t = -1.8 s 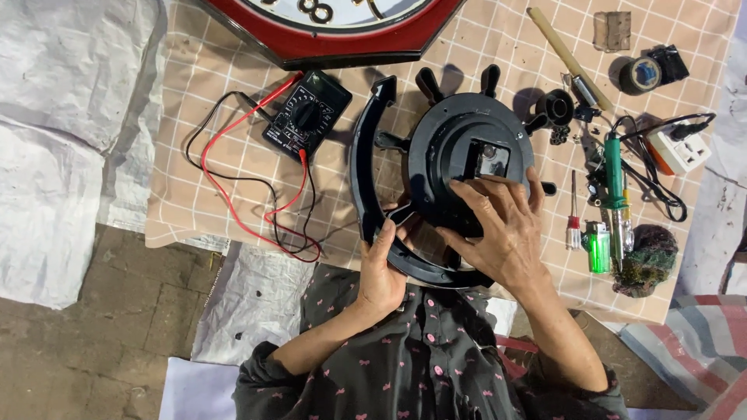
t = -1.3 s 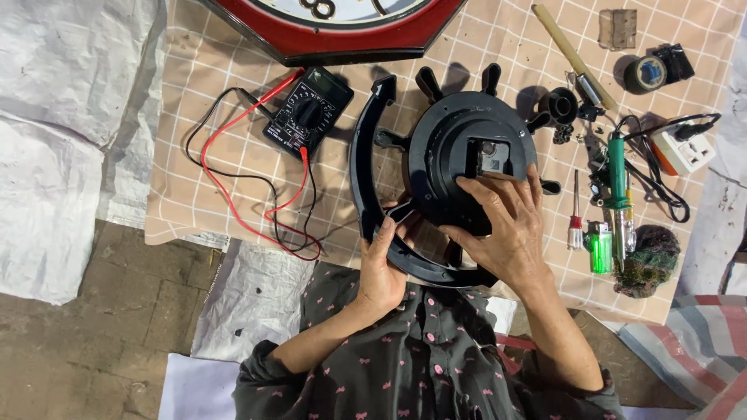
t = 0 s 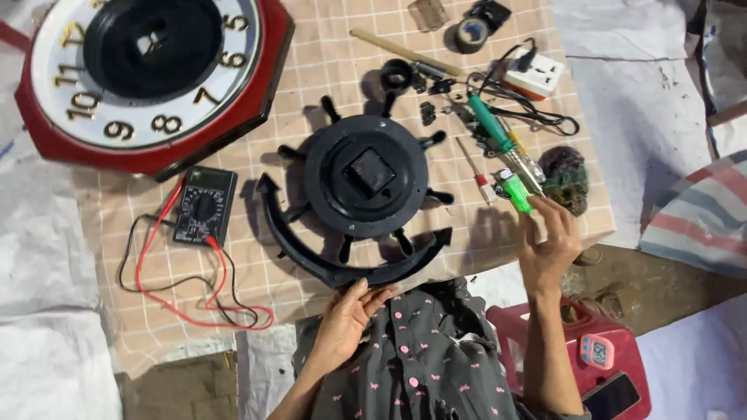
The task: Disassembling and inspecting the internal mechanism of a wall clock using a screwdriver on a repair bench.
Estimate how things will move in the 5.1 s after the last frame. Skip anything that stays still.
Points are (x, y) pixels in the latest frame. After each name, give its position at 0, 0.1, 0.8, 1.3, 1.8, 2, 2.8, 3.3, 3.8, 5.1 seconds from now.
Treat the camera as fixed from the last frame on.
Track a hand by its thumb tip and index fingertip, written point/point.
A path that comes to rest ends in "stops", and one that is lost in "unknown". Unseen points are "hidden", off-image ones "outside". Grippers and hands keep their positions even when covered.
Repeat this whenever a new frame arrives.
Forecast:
black ship-wheel and anchor clock: (364, 181) (361, 175) (368, 157) (368, 157) (367, 156) (365, 154) (364, 152) stops
clear and yellow tester screwdriver: (524, 157) (524, 157) (524, 157) (532, 192) (400, 202) (388, 199) (383, 199) (388, 198) (381, 198) (368, 188)
left hand: (364, 281)/(374, 280) (372, 276)/(385, 272) (437, 286)/(449, 268) (348, 224)/(354, 213) (390, 211)/(390, 189) (387, 208)/(391, 193) (384, 206)/(388, 194) (385, 207)/(388, 194) (388, 208)/(386, 201) (391, 206)/(384, 197)
right hand: (520, 211)/(524, 200) (528, 211)/(535, 200) (531, 166)/(537, 160) (549, 183)/(553, 179) (401, 192)/(404, 190) (390, 187)/(393, 188) (380, 189)/(387, 187) (388, 189)/(403, 187) (382, 196)/(401, 182) (377, 195)/(381, 171)

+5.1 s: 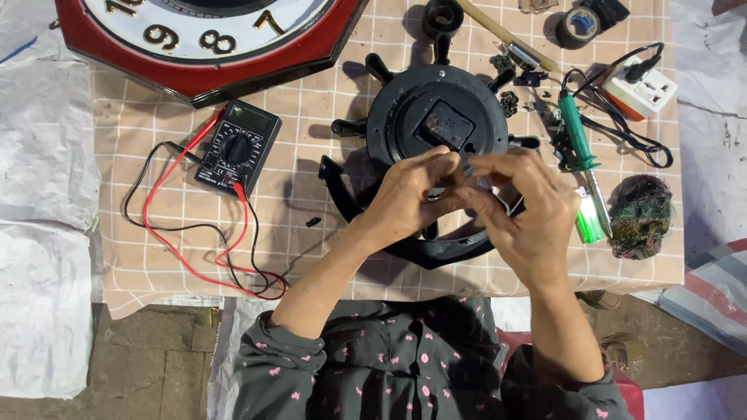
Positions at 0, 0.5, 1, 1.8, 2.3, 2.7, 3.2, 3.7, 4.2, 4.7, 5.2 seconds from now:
clear and yellow tester screwdriver: (462, 175) (468, 178) (464, 178) (467, 183) (467, 189) (567, 231) (578, 254) (577, 256) (570, 255) (573, 260) (595, 265)
left hand: (472, 203)/(466, 191) (466, 197)/(469, 179) (467, 196)/(466, 183) (466, 199)/(458, 183) (452, 201)/(444, 184) (410, 181)/(418, 202) (406, 181)/(420, 208) (402, 178)/(419, 199) (402, 174)/(421, 196) (402, 165)/(426, 184) (420, 188)/(420, 186)
right hand: (462, 187)/(477, 159) (472, 173)/(466, 148) (460, 181)/(466, 154) (464, 182)/(478, 147) (474, 190)/(472, 160) (604, 236)/(611, 214) (614, 259)/(624, 238) (613, 259)/(622, 239) (604, 256)/(614, 237) (606, 259)/(613, 240) (577, 254)/(582, 254)

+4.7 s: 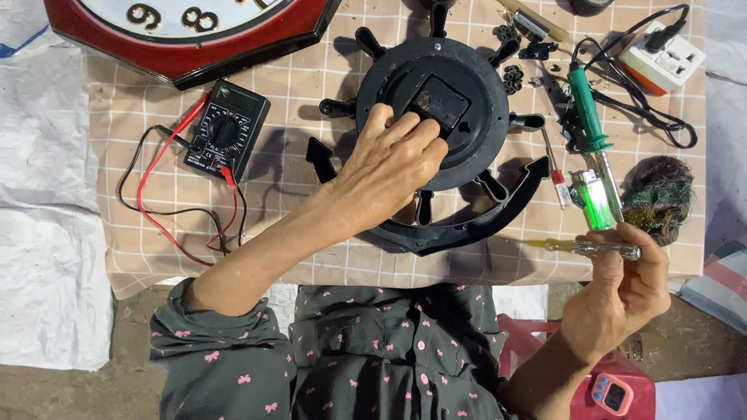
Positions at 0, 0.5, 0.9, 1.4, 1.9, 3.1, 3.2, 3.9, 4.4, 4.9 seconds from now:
clear and yellow tester screwdriver: (577, 246) (602, 251) (546, 180) (540, 179) (550, 178) (585, 231) (585, 233) (581, 239) (582, 240) (606, 245)
small silver screw: hidden hidden (373, 132) (390, 142) (393, 139) hidden hidden hidden hidden hidden
left hand: (393, 144)/(418, 164) (414, 169)/(413, 167) (368, 132)/(365, 131) (382, 141)/(381, 135) (386, 137)/(385, 130) (421, 154)/(421, 177) (421, 151)/(424, 174) (430, 158)/(431, 178) (436, 155)/(435, 172) (405, 184)/(426, 179)
right hand: (612, 246)/(623, 224) (583, 240)/(588, 240) (525, 177)/(527, 148) (516, 174)/(519, 131) (524, 171)/(525, 125) (560, 215)/(553, 182) (560, 213)/(552, 185) (556, 219)/(544, 197) (557, 220)/(547, 199) (624, 224)/(599, 208)

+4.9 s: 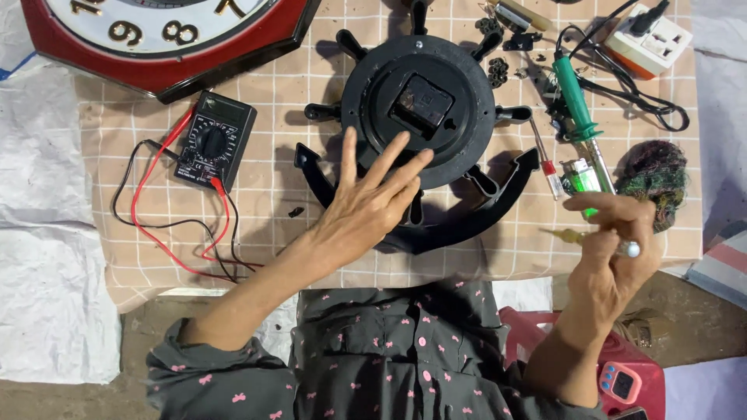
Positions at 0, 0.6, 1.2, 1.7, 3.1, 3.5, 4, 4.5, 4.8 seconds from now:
clear and yellow tester screwdriver: (591, 240) (445, 185) (433, 176) (434, 176) (445, 172) (432, 176) (552, 187) (512, 201) (512, 199)
left hand: (391, 188)/(411, 182) (386, 212)/(397, 193) (383, 215)/(395, 191) (389, 212)/(397, 188) (411, 194)/(406, 164) (433, 188)/(443, 173) (388, 179)/(341, 94) (385, 181)/(352, 97) (383, 178)/(354, 98)
right hand: (606, 219)/(582, 204) (442, 181)/(454, 170) (436, 167)/(445, 161) (442, 179)/(444, 163) (414, 162)/(451, 174) (441, 167)/(435, 158) (617, 125)/(578, 139) (538, 147)/(522, 164) (548, 147)/(527, 162)

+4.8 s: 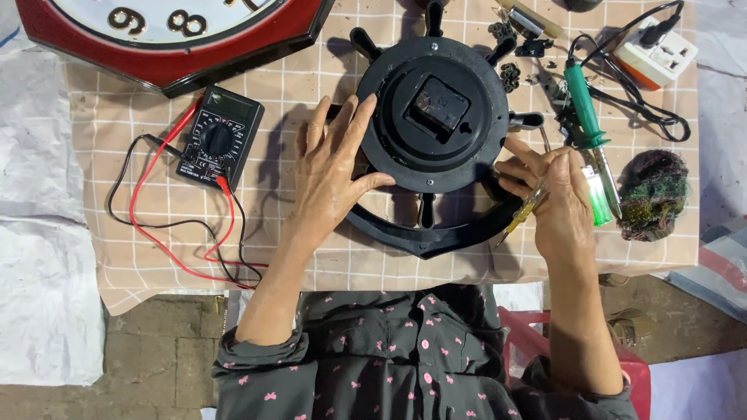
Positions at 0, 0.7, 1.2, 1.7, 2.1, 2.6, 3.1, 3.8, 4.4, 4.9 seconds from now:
black ship-wheel and anchor clock: (432, 119) (430, 118) (431, 118) (430, 117) (428, 116) (421, 113) stops
clear and yellow tester screwdriver: (528, 205) (529, 203) (529, 203) (528, 202) (539, 197) (443, 181) (439, 178) (439, 178) (438, 179) (420, 185)
left hand: (396, 180)/(372, 99) (394, 178)/(370, 101) (396, 181)/(369, 100) (394, 182)/(369, 102) (416, 212)/(416, 184) (411, 198)/(413, 188) (402, 191)/(406, 188) (403, 193)/(405, 190) (401, 191)/(405, 190) (419, 191)/(416, 178)
right hand: (567, 156)/(543, 169) (570, 156)/(546, 171) (571, 153)/(548, 168) (564, 155)/(543, 169) (600, 153)/(593, 161) (513, 171)/(490, 199) (516, 164)/(480, 193) (520, 167)/(482, 195) (517, 166)/(479, 195) (458, 171)/(437, 199)

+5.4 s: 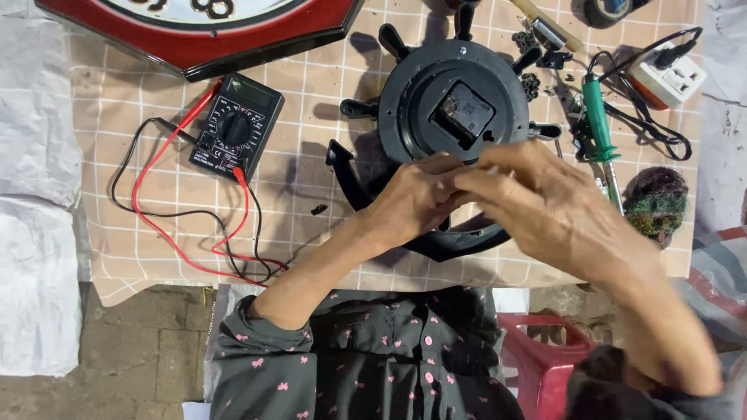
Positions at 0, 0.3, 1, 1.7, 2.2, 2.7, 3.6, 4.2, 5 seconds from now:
clear and yellow tester screwdriver: hidden hidden hidden hidden (483, 182) (456, 189) (472, 192) stops
left hand: (475, 194)/(459, 205) (470, 195)/(481, 186) (465, 203)/(497, 191) (460, 203)/(474, 194) (409, 188)/(416, 177) (410, 200)/(415, 179) (415, 195)/(418, 180) (417, 194)/(426, 183) (416, 196)/(425, 186)
right hand: (487, 198)/(473, 176) (493, 180)/(482, 179) (524, 193)/(497, 184) (511, 205)/(480, 195) (479, 179)/(511, 189) (463, 194)/(487, 207) (501, 185)/(504, 204) (496, 205)/(493, 207) (484, 203)/(500, 220)

